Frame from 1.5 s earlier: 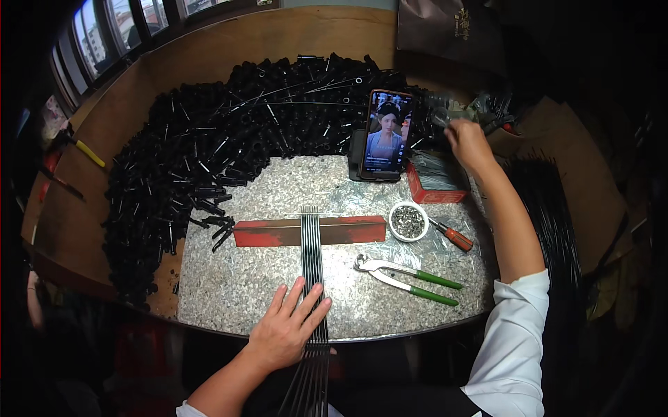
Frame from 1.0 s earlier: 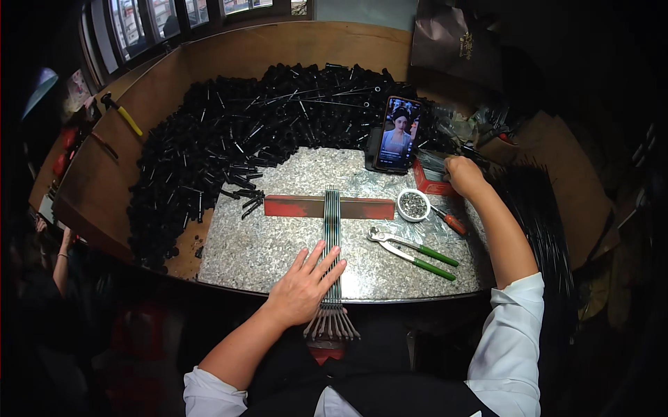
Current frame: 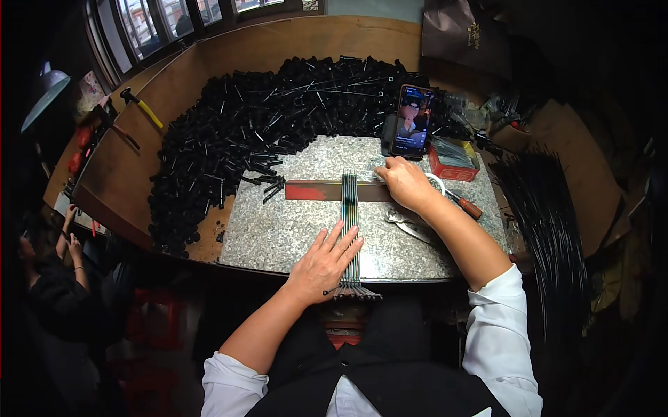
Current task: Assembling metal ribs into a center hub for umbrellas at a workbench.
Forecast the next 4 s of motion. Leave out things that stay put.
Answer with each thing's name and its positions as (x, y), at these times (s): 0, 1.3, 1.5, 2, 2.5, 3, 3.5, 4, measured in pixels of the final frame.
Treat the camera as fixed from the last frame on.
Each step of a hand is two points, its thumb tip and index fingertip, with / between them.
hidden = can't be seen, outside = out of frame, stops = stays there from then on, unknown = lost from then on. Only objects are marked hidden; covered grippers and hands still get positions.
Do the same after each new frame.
thin metal tie wire: (367, 174) (360, 175) (360, 175) (354, 174) (352, 174) (352, 174) hidden hidden
right hand: (388, 178)/(379, 171) (379, 177)/(372, 172) (380, 177)/(372, 172) (376, 177)/(364, 169) (375, 177)/(361, 168) (374, 177)/(363, 169) (390, 176)/(369, 161) (465, 159)/(465, 159)

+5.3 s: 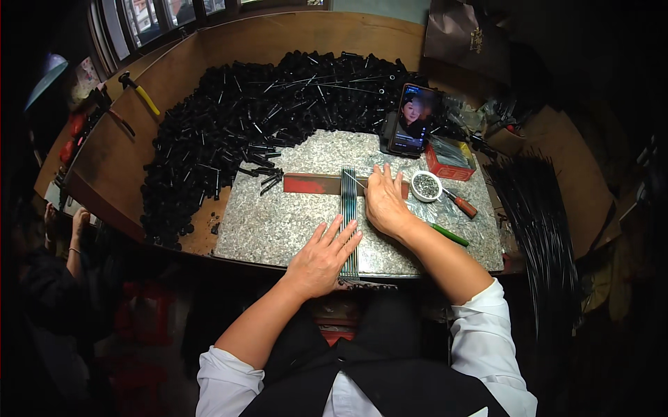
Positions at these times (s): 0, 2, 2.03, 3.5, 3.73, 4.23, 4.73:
bundle of black umbrella ribs: (350, 231) (356, 254) (356, 254) (358, 267) (362, 269) (378, 262) (356, 243)
thin metal tie wire: (356, 180) (400, 264) (400, 264) (371, 283) (352, 277) hidden hidden
left hand: (361, 282)/(358, 233) (382, 275)/(395, 257) (382, 276)/(395, 257) (390, 307)/(397, 271) (383, 304)/(391, 273) (359, 299)/(367, 252) (370, 226)/(365, 226)
right hand: (373, 199)/(376, 177) (432, 269)/(424, 262) (432, 269)/(424, 262) (427, 286)/(411, 274) (396, 296)/(386, 271) (405, 276)/(402, 262) (518, 44)/(503, 4)

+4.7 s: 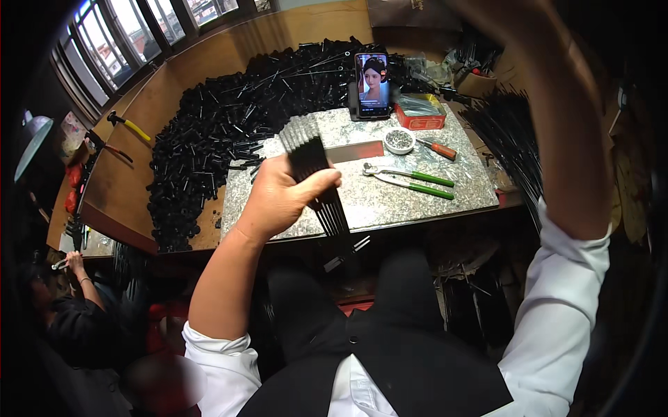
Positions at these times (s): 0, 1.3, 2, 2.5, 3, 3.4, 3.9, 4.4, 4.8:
bundle of black umbrella ribs: (322, 193) (342, 231) (344, 247) (345, 261) (352, 252) (349, 250) (343, 258) stops
small black plastic hub: hidden hidden hidden hidden hidden hidden (211, 180) (222, 189) (297, 196)
left hand: (328, 175)/(327, 178) (284, 223)/(277, 195) (342, 214)/(346, 182) (296, 241)/(293, 202) (214, 188)/(214, 188) (226, 180)/(223, 178) (226, 182)/(221, 182) (236, 179)/(233, 180) (296, 196)/(291, 184)
right hand: outside (329, 265)/(353, 255) (347, 245)/(335, 243) (336, 238)/(337, 239) (341, 236)/(341, 242) (339, 237)/(340, 243) (330, 241)/(335, 245) stops

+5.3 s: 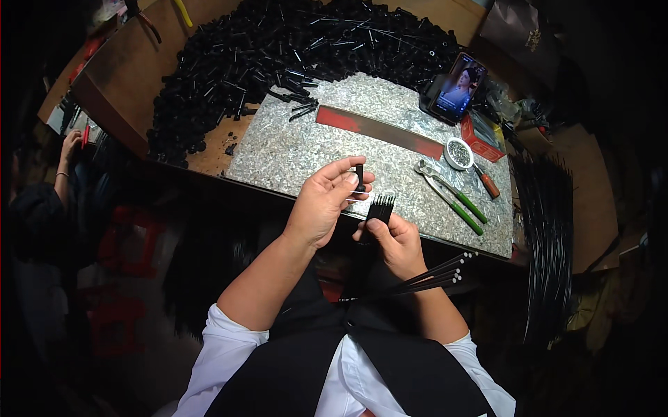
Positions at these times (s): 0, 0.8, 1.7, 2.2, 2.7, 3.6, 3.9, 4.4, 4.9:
small black plastic hub: (359, 178) (357, 178) (368, 189) (367, 189) (366, 192) (364, 196) (363, 195) (358, 198) (355, 197)
left hand: (356, 176)/(365, 160) (350, 173)/(359, 157) (363, 185)/(371, 170) (356, 198)/(368, 187) (365, 206)/(367, 191) (362, 214)/(368, 201) (355, 207)/(369, 206) (344, 202)/(369, 202) (343, 202)/(366, 200)
right hand: (370, 221)/(362, 227) (370, 219)/(361, 227) (366, 221)/(359, 225) (366, 221)/(358, 221) (361, 227)/(360, 226) (357, 233)/(358, 234) (356, 231)/(366, 241) (354, 231)/(363, 242) (352, 228)/(356, 240)

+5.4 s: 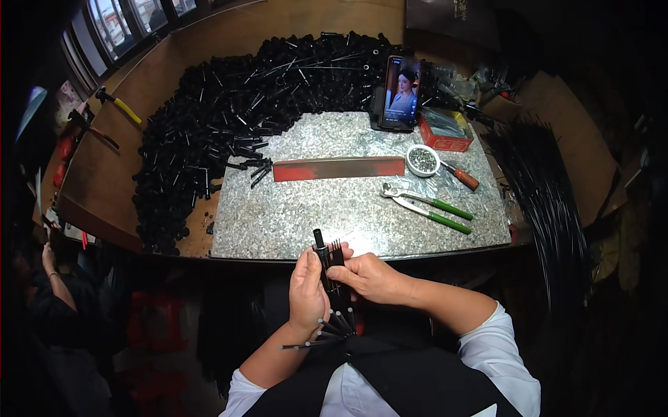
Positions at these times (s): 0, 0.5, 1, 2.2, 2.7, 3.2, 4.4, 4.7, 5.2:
bundle of black umbrella ribs: (339, 290) (333, 282) (327, 277) (318, 277) (319, 271) (318, 273) (331, 280) (331, 284) (340, 292)
small black plastic hub: (319, 243) (317, 239) (314, 240) (305, 238) (311, 243) (309, 246) (318, 251) (317, 250) (327, 249)
long black plastic runner sleeve: hidden hidden hidden hidden hidden hidden (294, 126) (303, 114) (347, 177)
left hand: (309, 250)/(333, 247) (307, 245)/(333, 235) (305, 244)/(330, 235) (295, 243)/(319, 235) (298, 247)/(321, 238) (295, 249)/(322, 242) (305, 253)/(332, 245) (307, 255)/(333, 243) (319, 256)/(344, 243)
right hand: (330, 273)/(339, 286) (352, 135)/(349, 126) (343, 100)/(326, 88) (304, 79)/(293, 75) (260, 86)/(245, 77) (257, 100)/(262, 89) (289, 136)/(300, 137) (296, 126)/(306, 131) (350, 174)/(348, 171)

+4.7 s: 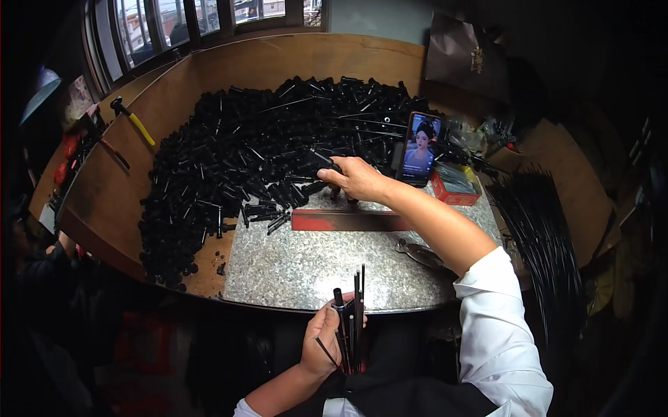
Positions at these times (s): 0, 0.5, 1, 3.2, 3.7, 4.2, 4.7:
bundle of black umbrella ribs: (351, 334) (359, 341) (363, 343) (354, 343) (348, 339) (337, 344) (335, 349)
small black plastic hub: (339, 301) (350, 301) (361, 295) (346, 302) hidden hidden hidden
long black plastic runner sleeve: (328, 163) (376, 235) (373, 271) (345, 280) (336, 277) (315, 283) (309, 293)
left hand: (330, 306)/(353, 294) (343, 308)/(365, 295) (352, 306)/(372, 292) (339, 305)/(361, 298) (328, 304)/(352, 294) (319, 316)/(333, 289) (311, 319)/(335, 301)
right hand: (321, 175)/(329, 180) (381, 234)/(376, 230) (376, 269)/(369, 265) (351, 312)/(354, 300) (349, 316)/(352, 286) (335, 321)/(337, 327) (336, 326)/(337, 338)

